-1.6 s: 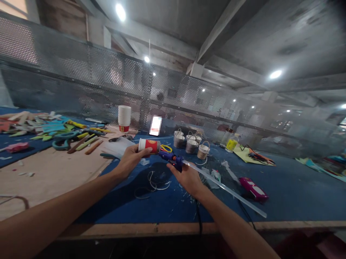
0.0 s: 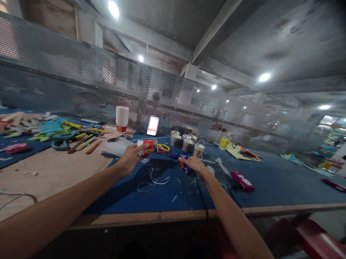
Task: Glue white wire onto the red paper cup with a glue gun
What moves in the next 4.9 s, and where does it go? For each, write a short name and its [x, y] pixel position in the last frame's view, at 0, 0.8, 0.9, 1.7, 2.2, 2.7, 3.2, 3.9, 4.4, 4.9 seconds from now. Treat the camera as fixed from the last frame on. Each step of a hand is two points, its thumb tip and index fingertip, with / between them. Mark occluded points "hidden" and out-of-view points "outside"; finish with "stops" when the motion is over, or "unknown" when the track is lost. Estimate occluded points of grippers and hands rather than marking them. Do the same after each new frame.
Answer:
red paper cup: [147, 147] [152, 149] [153, 150] [159, 157] stops
left hand: [150, 145]/[150, 145] [155, 148]/[155, 148] [156, 148]/[157, 149] [163, 158]/[164, 157] [163, 157]/[164, 156] [163, 157]/[163, 156] [162, 157]/[163, 157] [162, 158]/[163, 157] [162, 158]/[163, 158] [162, 160]/[163, 160]
right hand: [179, 158]/[184, 168] [165, 154]/[166, 152] [167, 153]/[167, 153] [165, 153]/[167, 153] [169, 151]/[170, 152] stops

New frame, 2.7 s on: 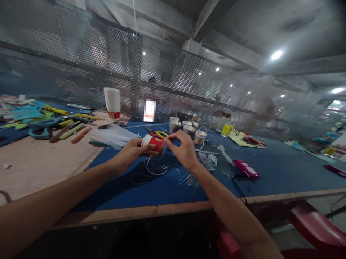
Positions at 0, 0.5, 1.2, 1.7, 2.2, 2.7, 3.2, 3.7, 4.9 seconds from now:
red paper cup: [153, 145] [153, 145] [154, 146] [154, 146] [155, 146] [155, 146] [159, 147] [153, 141] [146, 139]
left hand: [158, 146]/[159, 145] [157, 146]/[159, 146] [157, 147]/[159, 146] [157, 148]/[159, 147] [157, 150]/[158, 150] [158, 150]/[159, 150] [160, 155]/[162, 152] [156, 146]/[157, 143] [150, 140]/[150, 139]
right hand: [166, 140]/[168, 142] [166, 140]/[167, 141] [166, 140]/[167, 141] [166, 140]/[167, 141] [166, 141]/[167, 142] [167, 140]/[168, 142] [173, 134]/[171, 140] [167, 138]/[165, 138] [181, 151]/[188, 154]

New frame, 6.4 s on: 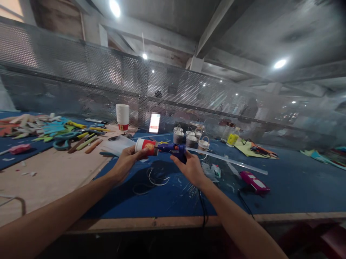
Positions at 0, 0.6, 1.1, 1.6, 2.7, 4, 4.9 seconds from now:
blue glue gun: [176, 150] [174, 154] [173, 156] [172, 156] [173, 156] stops

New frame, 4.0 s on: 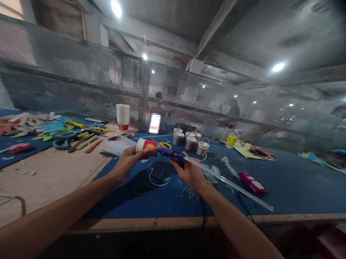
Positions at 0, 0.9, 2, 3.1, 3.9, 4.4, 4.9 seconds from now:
red paper cup: [146, 147] [147, 148] [147, 148] [152, 151] [146, 147] [124, 149] [120, 159]
blue glue gun: [175, 155] [175, 154] [181, 158] hidden [183, 164] stops
left hand: [150, 149]/[152, 149] [151, 150]/[152, 150] [150, 150]/[151, 150] [153, 154]/[154, 153] [149, 149]/[147, 147] [127, 151]/[124, 145] [121, 161]/[121, 156]
right hand: [172, 162]/[177, 159] [173, 160]/[177, 158] [180, 161]/[189, 166] [170, 153]/[169, 152] [216, 171]/[213, 169] [215, 174]/[211, 174] [181, 167]/[179, 165]

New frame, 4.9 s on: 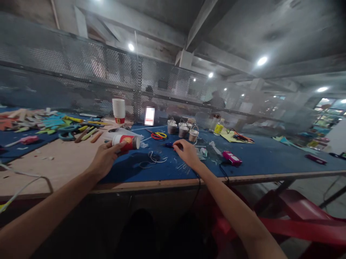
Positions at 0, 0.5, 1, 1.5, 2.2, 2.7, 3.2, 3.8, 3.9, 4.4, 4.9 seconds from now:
red paper cup: [126, 142] [124, 142] [131, 134] [156, 127] [158, 131] [160, 132] [159, 132] [161, 133] [161, 134] stops
white wire: [156, 159] [148, 162] [158, 144] [168, 135] [167, 138] [169, 140] [166, 138] [171, 137] stops
left hand: [128, 143]/[126, 140] [126, 142]/[125, 140] [134, 133]/[132, 131] [159, 125]/[157, 125] [161, 131]/[161, 129] [162, 134]/[162, 132] [162, 135]/[163, 132] [163, 136]/[163, 132] stops
right hand: [175, 147]/[173, 146] [147, 161]/[147, 161] [164, 137]/[162, 135] [177, 127]/[175, 125] [171, 131]/[171, 131] [170, 133]/[173, 137] [167, 132]/[169, 136] [174, 131]/[173, 131] [173, 131]/[173, 131] [172, 132]/[172, 131] [174, 129]/[174, 131]

